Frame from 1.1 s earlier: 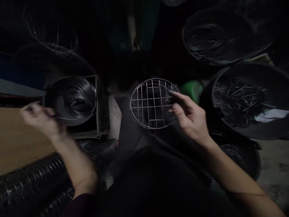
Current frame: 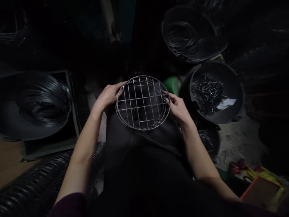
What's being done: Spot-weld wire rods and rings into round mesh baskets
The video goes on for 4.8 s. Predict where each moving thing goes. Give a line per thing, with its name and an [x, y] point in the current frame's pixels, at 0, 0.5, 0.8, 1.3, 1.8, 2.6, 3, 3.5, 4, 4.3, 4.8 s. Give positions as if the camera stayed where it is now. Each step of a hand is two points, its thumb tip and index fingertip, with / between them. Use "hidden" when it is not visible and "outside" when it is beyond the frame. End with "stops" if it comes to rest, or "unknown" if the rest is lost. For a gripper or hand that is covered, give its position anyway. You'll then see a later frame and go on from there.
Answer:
round wire mesh basket: [143, 102] [143, 101] [147, 102] [144, 109] [145, 104] [148, 103] [147, 101] [137, 105] [143, 97] [146, 93] [143, 93]
thin wire ring: [143, 103] [143, 101] [146, 104] [143, 110] [145, 105] [148, 104] [147, 102] hidden hidden hidden hidden
left hand: [125, 91]/[129, 82] [128, 90]/[127, 84] [129, 94]/[130, 88] [121, 89]/[121, 82] [130, 91]/[131, 83] [133, 90]/[131, 83] [132, 90]/[128, 84] [137, 83]/[133, 73] unknown
right hand: [164, 99]/[161, 92] [161, 112]/[161, 104] [157, 129]/[161, 116] [156, 126]/[162, 113] [167, 108]/[166, 97] [160, 126]/[164, 113] [148, 129]/[163, 113] [200, 87]/[199, 88] [196, 88]/[196, 86] [200, 81]/[195, 83] [156, 106]/[153, 105]

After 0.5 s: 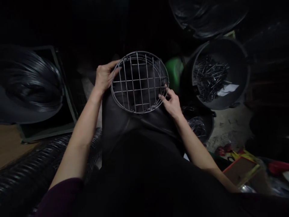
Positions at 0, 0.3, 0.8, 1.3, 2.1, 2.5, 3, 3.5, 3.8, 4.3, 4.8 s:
round wire mesh basket: [140, 83] [144, 84] [140, 92] [141, 86] [144, 85] [144, 82] [133, 86] [139, 77] [143, 72] [139, 72] [126, 58]
thin wire ring: [140, 83] [142, 86] [139, 93] [141, 86] [144, 86] [144, 83] hidden hidden hidden hidden hidden
short wire rod: hidden hidden hidden hidden hidden hidden hidden hidden hidden [154, 85] [127, 62]
left hand: [122, 68]/[122, 62] [123, 73]/[124, 67] [113, 66]/[113, 58] [123, 68]/[125, 59] [127, 68]/[126, 60] [126, 67]/[123, 61] [132, 57]/[127, 46] unknown
right hand: [158, 95]/[159, 87] [153, 113]/[158, 100] [152, 110]/[159, 97] [165, 90]/[165, 77] [156, 110]/[161, 97] [143, 113]/[161, 97] [203, 70]/[203, 71] [198, 71]/[199, 69] [204, 62]/[199, 65] [153, 85]/[150, 85] [130, 74]/[121, 61]

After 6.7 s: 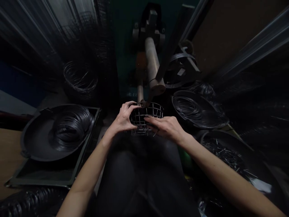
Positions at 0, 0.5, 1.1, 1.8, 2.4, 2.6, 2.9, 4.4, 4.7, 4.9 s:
round wire mesh basket: [146, 118] [145, 119] [145, 113] [138, 114] [146, 123] [148, 123] [147, 121] hidden hidden hidden
short wire rod: hidden hidden hidden [170, 167] [144, 124] [147, 123] [148, 119] hidden hidden hidden
left hand: [140, 126]/[141, 108] [140, 123]/[139, 107] [139, 113]/[137, 97] [127, 122]/[116, 104] [140, 133]/[142, 117] [142, 132]/[142, 115] [142, 129]/[142, 113] unknown
right hand: [149, 125]/[143, 118] [154, 121]/[152, 119] [150, 108]/[153, 109] [172, 163]/[169, 161] [147, 133]/[143, 125] [149, 132]/[144, 126] [150, 128]/[145, 124] [225, 137]/[220, 135] [218, 149]/[216, 148] [210, 145]/[207, 141]

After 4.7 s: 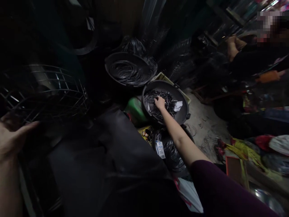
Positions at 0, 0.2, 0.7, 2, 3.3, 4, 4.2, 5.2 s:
round wire mesh basket: hidden hidden [47, 104] [55, 116] [44, 105] [43, 122] [42, 135] [55, 120]
short wire rod: hidden hidden hidden hidden hidden [76, 132] [40, 145] [54, 116]
right hand: [156, 100]/[155, 99] [151, 99]/[149, 98] [151, 108]/[153, 109] [64, 123]/[57, 120] [71, 94]/[76, 99] [76, 143]/[78, 131] [32, 149]/[48, 142] [64, 124]/[61, 120]

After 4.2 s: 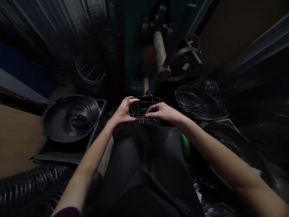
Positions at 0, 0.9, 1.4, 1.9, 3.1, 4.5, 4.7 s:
round wire mesh basket: [146, 110] [150, 107] [149, 107] [148, 105] [144, 93] [148, 108] [150, 112]
short wire rod: [146, 115] [152, 104] [152, 101] hidden hidden hidden hidden
left hand: [136, 118]/[138, 100] [142, 113]/[145, 98] [142, 112]/[145, 97] [142, 105]/[143, 91] [132, 108]/[128, 89] [140, 117]/[131, 96] [143, 122]/[144, 101]
right hand: [145, 114]/[146, 116] [155, 111]/[151, 108] [154, 109]/[151, 106] [157, 101]/[155, 99] [217, 134]/[216, 133] unknown

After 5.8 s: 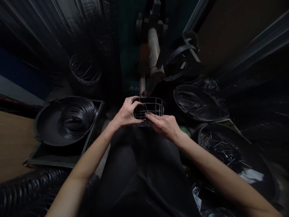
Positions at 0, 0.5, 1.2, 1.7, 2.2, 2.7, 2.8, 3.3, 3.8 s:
round wire mesh basket: [148, 112] [147, 111] [145, 110] [143, 103] [144, 100] [139, 111] [141, 114] [145, 111] [145, 107]
short wire rod: hidden hidden hidden hidden [173, 128] [161, 127] [147, 124] [147, 108] [147, 103]
left hand: [142, 120]/[143, 106] [143, 119]/[143, 104] [143, 113]/[141, 98] [142, 104]/[141, 90] [132, 110]/[125, 91] [131, 120]/[130, 105] [135, 122]/[137, 109] [141, 118]/[142, 103] [140, 113]/[141, 99]
right hand: [150, 120]/[144, 114] [153, 118]/[145, 113] [151, 110]/[148, 107] [151, 101]/[151, 100] [174, 125]/[170, 131] [160, 133]/[158, 126] [146, 125]/[146, 124] [149, 117]/[145, 112] [148, 112]/[145, 108]

